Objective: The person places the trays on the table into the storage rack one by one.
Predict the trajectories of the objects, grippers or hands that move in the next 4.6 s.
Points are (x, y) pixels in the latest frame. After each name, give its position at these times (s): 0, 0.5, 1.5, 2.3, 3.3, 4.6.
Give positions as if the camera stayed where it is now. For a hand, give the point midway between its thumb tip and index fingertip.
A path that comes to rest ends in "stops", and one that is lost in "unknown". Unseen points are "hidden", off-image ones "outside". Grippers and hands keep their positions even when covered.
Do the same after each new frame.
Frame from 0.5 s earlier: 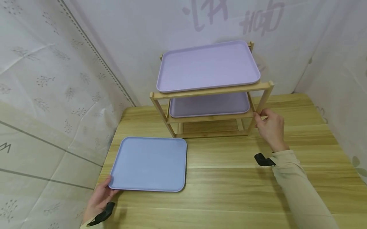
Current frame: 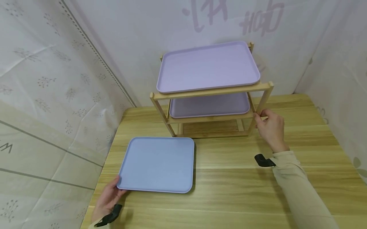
light blue rectangular tray: (158, 163) (165, 164) (183, 165) (198, 167) (208, 162) (211, 145)
left hand: (115, 176) (123, 176) (140, 176) (153, 179) (165, 172) (172, 158)

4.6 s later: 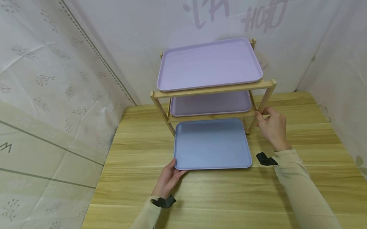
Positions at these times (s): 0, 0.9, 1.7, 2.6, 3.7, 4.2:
light blue rectangular tray: (212, 143) (212, 135) (212, 131) (213, 130) (213, 129) (213, 127)
left hand: (173, 156) (175, 149) (176, 142) (182, 149) (184, 151) (185, 145)

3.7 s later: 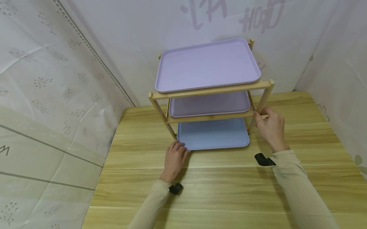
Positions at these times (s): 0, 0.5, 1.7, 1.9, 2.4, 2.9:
left hand: (183, 151) (184, 145) (183, 136) stops

